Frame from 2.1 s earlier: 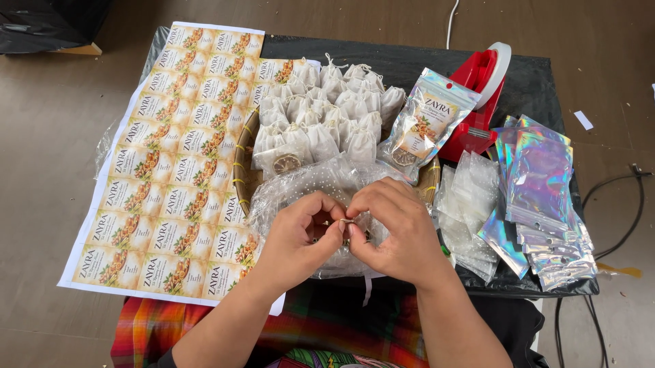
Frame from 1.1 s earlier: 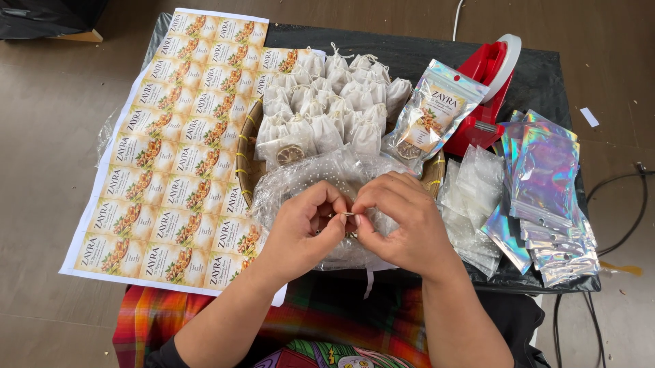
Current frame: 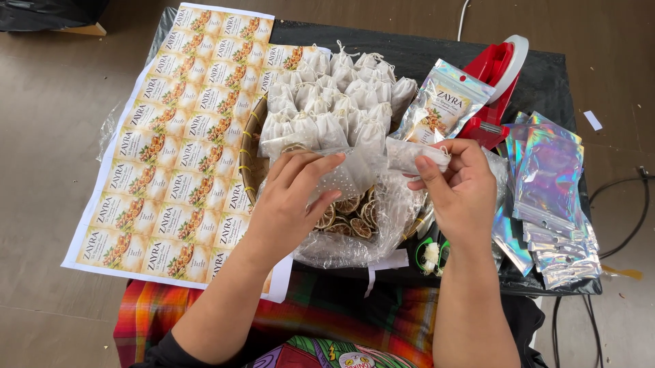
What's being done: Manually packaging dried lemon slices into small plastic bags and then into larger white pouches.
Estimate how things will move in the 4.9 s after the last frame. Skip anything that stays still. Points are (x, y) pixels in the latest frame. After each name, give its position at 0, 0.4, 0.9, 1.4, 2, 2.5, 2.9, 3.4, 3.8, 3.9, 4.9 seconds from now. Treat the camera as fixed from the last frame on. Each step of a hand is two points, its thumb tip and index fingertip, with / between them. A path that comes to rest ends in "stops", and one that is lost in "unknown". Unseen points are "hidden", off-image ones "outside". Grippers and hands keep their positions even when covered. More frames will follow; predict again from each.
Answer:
white drawstring tea sachet: (414, 157) (396, 166) (390, 178) (383, 183) (374, 185) (363, 190) (362, 191) (355, 195) stops
small clear dotted plastic bag: (340, 176) (341, 191) (343, 185) (343, 201) (350, 202) (355, 200) stops
left hand: (339, 191)/(341, 158) (347, 205)/(345, 177) (347, 197)/(346, 175) (345, 201)/(335, 163) (350, 202)/(345, 191) (352, 201)/(346, 193) (348, 195)/(344, 191) (351, 206)/(349, 188) (351, 205)/(351, 187) (352, 208)/(354, 187) (351, 211)/(350, 188)
right hand: (425, 159)/(436, 154) (407, 166)/(408, 151) (405, 181)/(400, 157) (374, 201)/(391, 164) (371, 200)/(387, 167) (377, 195)/(382, 177) (370, 207)/(379, 172) (379, 195)/(381, 189) (371, 204)/(373, 189) (362, 216)/(368, 193) (369, 204)/(376, 193)

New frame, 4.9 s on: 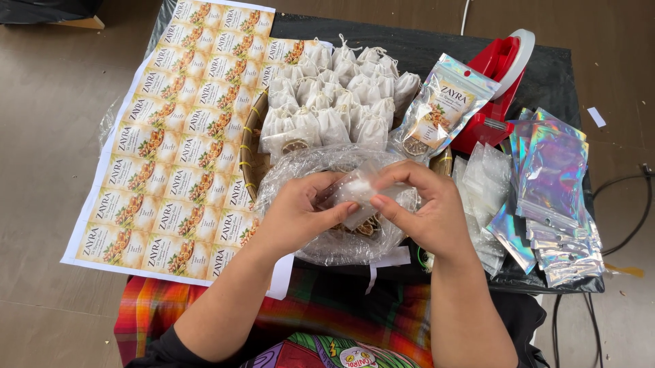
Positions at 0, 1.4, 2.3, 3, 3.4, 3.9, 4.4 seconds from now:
white drawstring tea sachet: (355, 194) (317, 159) (317, 160) (314, 161) (319, 160) (351, 191) (354, 192)
small clear dotted plastic bag: (358, 198) (320, 148) (318, 148) (317, 149) (320, 148) (361, 188) (363, 191)
dried lemon slice: hidden hidden hidden hidden (352, 185) (395, 153) (386, 168)
left hand: (353, 208)/(352, 184) (317, 165)/(311, 151) (315, 166)/(309, 148) (316, 166)/(309, 151) (316, 168)/(311, 150) (348, 210)/(349, 185) (356, 208)/(354, 181)
right hand: (372, 201)/(379, 189) (325, 219)/(332, 202) (350, 186)/(352, 180) (340, 196)/(339, 196) (359, 180)/(355, 165) (411, 159)/(413, 153) (412, 172)/(405, 164)

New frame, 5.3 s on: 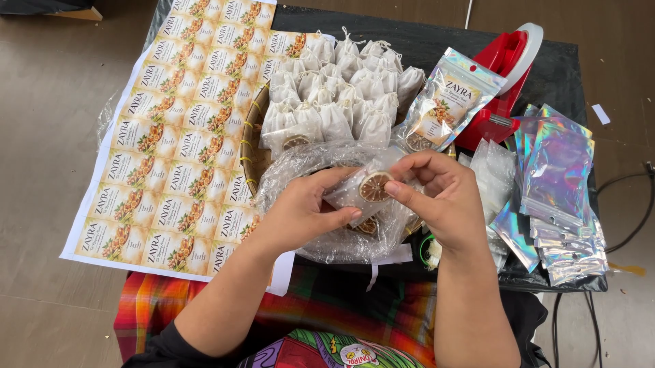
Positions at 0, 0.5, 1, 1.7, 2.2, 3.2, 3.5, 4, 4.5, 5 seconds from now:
white drawstring tea sachet: (352, 191) (351, 192) (350, 193) (351, 195) (352, 195) (355, 195) (358, 196) (357, 195) (351, 196) (357, 224)
small clear dotted plastic bag: (365, 188) (367, 192) (365, 192) (367, 196) (367, 196) (368, 195) (367, 196) (368, 195) (370, 197) (374, 216)
dried lemon slice: (376, 187) (371, 197) (369, 200) (367, 204) (365, 206) (364, 207) (363, 208) (361, 208) (351, 205) (352, 216)
left hand: (361, 218)/(359, 174) (363, 218)/(362, 174) (363, 223)/(361, 176) (361, 221)/(364, 179) (357, 227)/(364, 183) (363, 217)/(366, 180) (366, 210)/(366, 179) (363, 207)/(364, 183) (356, 201)/(359, 164) (355, 204)/(370, 169)
right hand: (384, 186)/(395, 170) (382, 194)/(384, 182) (382, 199)/(385, 185) (383, 207)/(386, 195) (384, 206)/(385, 193) (382, 205)/(381, 203) (381, 209)/(378, 207) (382, 204)/(375, 200) (436, 162)/(412, 143) (380, 223)/(370, 164)

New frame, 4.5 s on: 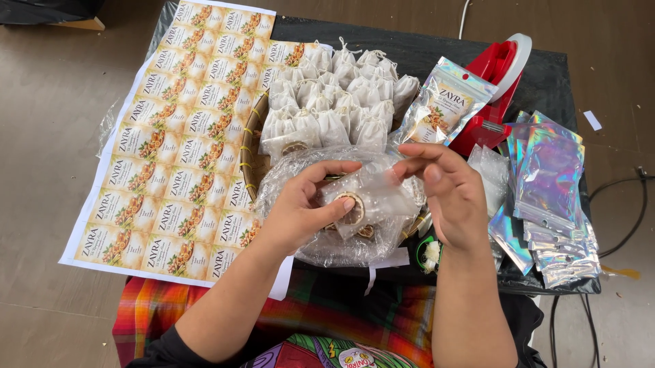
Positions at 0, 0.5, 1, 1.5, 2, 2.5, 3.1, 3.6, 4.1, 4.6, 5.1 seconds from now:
white drawstring tea sachet: (348, 200) (354, 227) (359, 203) (355, 203) (357, 206) (359, 206) (360, 205) (360, 208) (358, 208) (358, 207) (354, 200)
small clear dotted plastic bag: (366, 200) (370, 219) (361, 191) (352, 195) (355, 199) (357, 200) (360, 199) (360, 205) (358, 204) (358, 202) (354, 198)
left hand: (353, 205)/(356, 169) (352, 207)/(367, 174) (361, 214)/(368, 171) (354, 185)/(359, 163) (350, 184)/(361, 168) (346, 182)/(359, 163) (339, 186)/(354, 168) (339, 185)/(363, 182) (340, 189)/(363, 198) (331, 188)/(357, 203) (327, 187)/(356, 200)
right hand: (429, 167)/(406, 148) (376, 225)/(366, 169) (368, 196)/(378, 167) (365, 192)/(372, 174) (369, 191)/(375, 176) (371, 185)/(376, 169) (375, 183)/(379, 169) (384, 187)/(381, 182) (384, 190)/(380, 190) (385, 186)/(372, 194) (360, 204)/(367, 187)

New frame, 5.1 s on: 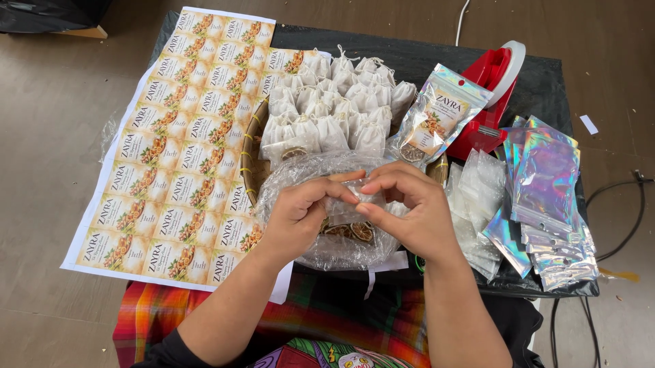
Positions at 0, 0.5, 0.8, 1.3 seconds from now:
white drawstring tea sachet: (353, 204) (361, 187) stops
small clear dotted plastic bag: (353, 202) (361, 189) stops
left hand: (327, 192)/(356, 204) (344, 192)/(352, 165) (345, 192)/(342, 185) (350, 193)/(344, 192)
right hand: (359, 208)/(366, 192) (367, 195)/(380, 180) stops

